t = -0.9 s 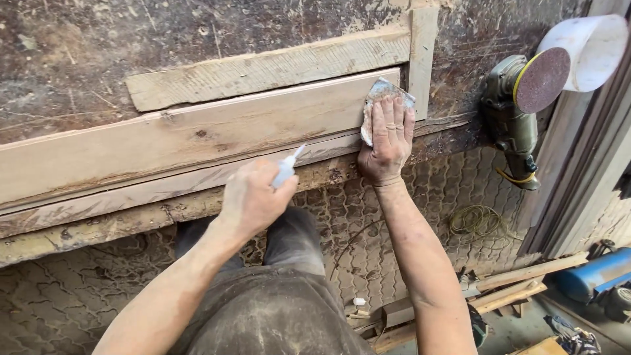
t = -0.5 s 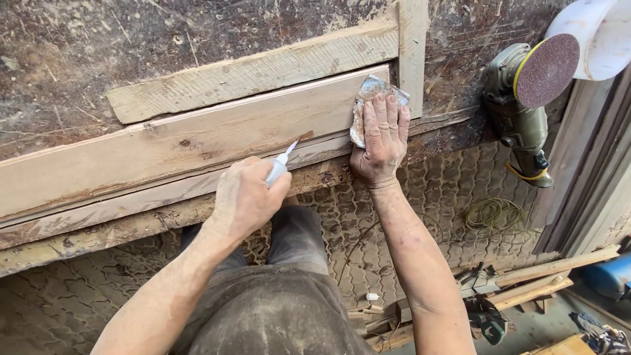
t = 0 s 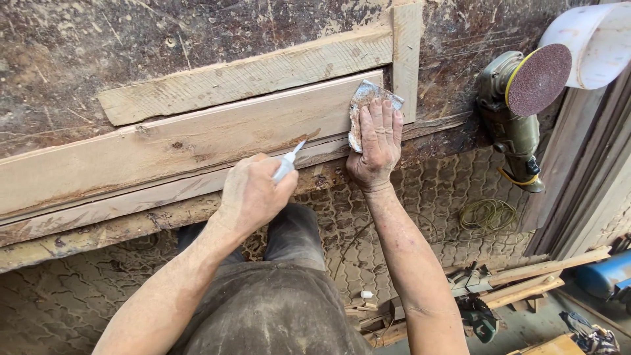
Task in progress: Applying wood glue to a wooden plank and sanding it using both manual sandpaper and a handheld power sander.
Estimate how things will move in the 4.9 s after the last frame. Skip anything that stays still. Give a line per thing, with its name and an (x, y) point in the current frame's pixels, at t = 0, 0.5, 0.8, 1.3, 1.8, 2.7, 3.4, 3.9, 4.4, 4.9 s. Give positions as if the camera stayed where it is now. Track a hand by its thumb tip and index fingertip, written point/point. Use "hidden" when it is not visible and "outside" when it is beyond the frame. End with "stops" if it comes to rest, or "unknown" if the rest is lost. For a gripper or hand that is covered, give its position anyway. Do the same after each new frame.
small white glue bottle: (285, 167) (146, 207) (84, 233) (87, 218) (154, 193) (22, 273) (98, 218) (153, 235) (105, 240) (11, 250)
worn folded sandpaper piece: (373, 111) (330, 134) (145, 164) (172, 175) (334, 116) (69, 194) (271, 147) (271, 147) (271, 147) (262, 141)
left hand: (289, 174)/(279, 180) (157, 207)/(153, 202) (95, 233)/(101, 228) (101, 222)/(96, 216) (163, 196)/(160, 203) (38, 273)/(49, 272) (112, 227)/(113, 223) (166, 234)/(166, 228) (116, 243)/(120, 241) (24, 254)/(32, 244)
right hand: (365, 132)/(367, 107) (323, 150)/(315, 126) (194, 182)/(143, 160) (215, 191)/(171, 167) (329, 131)/(327, 111) (130, 208)/(81, 185) (574, 98)/(565, 97) (538, 63)/(555, 53) (479, 93)/(472, 91) (247, 173)/(241, 132)

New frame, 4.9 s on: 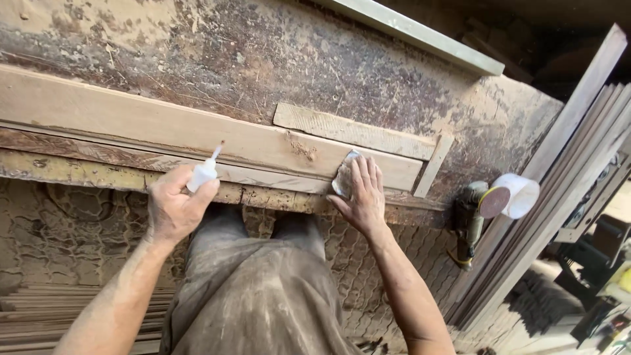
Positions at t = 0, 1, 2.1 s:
small white glue bottle: (203, 174) (244, 171) (283, 173)
worn folded sandpaper piece: (351, 174) (317, 172) (362, 175)
left hand: (216, 181)/(212, 175) (253, 177)/(249, 170) (292, 178)/(287, 173)
right hand: (338, 189)/(351, 163) (317, 181)/(302, 163) (363, 181)/(355, 166)

